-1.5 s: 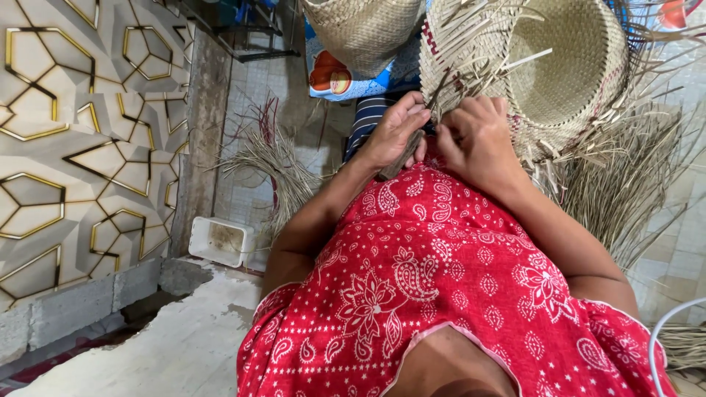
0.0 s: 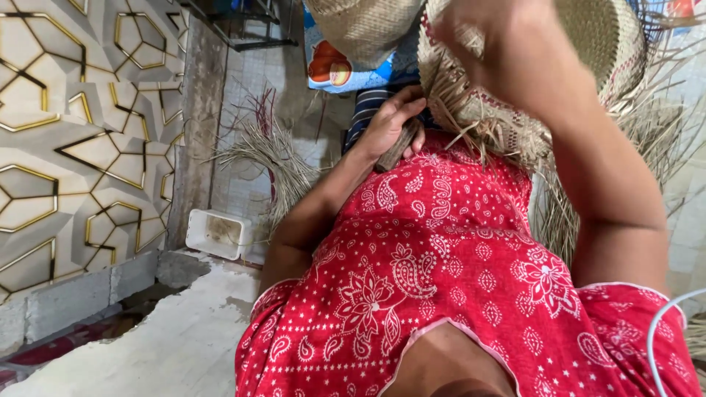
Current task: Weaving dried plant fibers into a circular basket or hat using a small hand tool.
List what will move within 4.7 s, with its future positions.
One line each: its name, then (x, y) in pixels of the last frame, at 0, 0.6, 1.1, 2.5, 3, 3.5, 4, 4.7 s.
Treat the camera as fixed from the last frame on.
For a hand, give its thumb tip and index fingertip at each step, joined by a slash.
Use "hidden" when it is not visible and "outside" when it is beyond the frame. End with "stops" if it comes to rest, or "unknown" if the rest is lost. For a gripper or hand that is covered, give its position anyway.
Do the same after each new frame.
unfinished woven straw hat with red accents and loose fibers: (524, 75) (530, 77) (532, 77) (526, 61) (529, 69) (526, 74) (533, 80) (535, 84)
left hand: (424, 103)/(435, 94) (431, 112)/(440, 108) (435, 113)/(440, 108) (430, 104)/(435, 100) (427, 106)/(439, 95) (425, 104)/(441, 91) (433, 113)/(440, 110) (436, 114)/(445, 109)
right hand: (436, 58)/(435, 65) (452, 121)/(459, 113) (456, 115)/(463, 113) (498, 65)/(498, 81) unknown

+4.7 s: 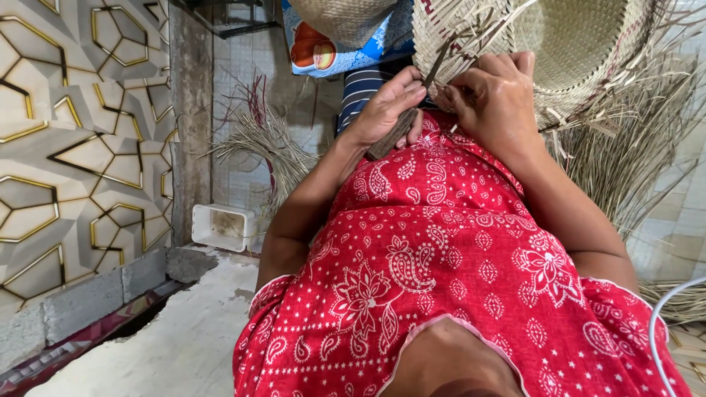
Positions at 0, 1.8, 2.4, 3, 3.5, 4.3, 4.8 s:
wooden-handled knife: (405, 119) (375, 35) (385, 71) (384, 72) (384, 72) (386, 76) (385, 80)
unfinished woven straw hat with red accents and loose fibers: (529, 50) (495, 43) (510, 27) (509, 29) (513, 30) (508, 30) (499, 28)
left hand: (424, 92)/(433, 85) outside (396, 48)/(410, 20) (401, 46)/(407, 35) (404, 49)/(408, 42) (405, 46)/(402, 48) (406, 39)/(406, 42)
right hand: (446, 91)/(454, 88) (420, 5)/(418, 9) (432, 54)/(435, 55) (437, 59)/(441, 66) (439, 60)/(442, 67) (419, 41)/(431, 61) (415, 21)/(425, 44)

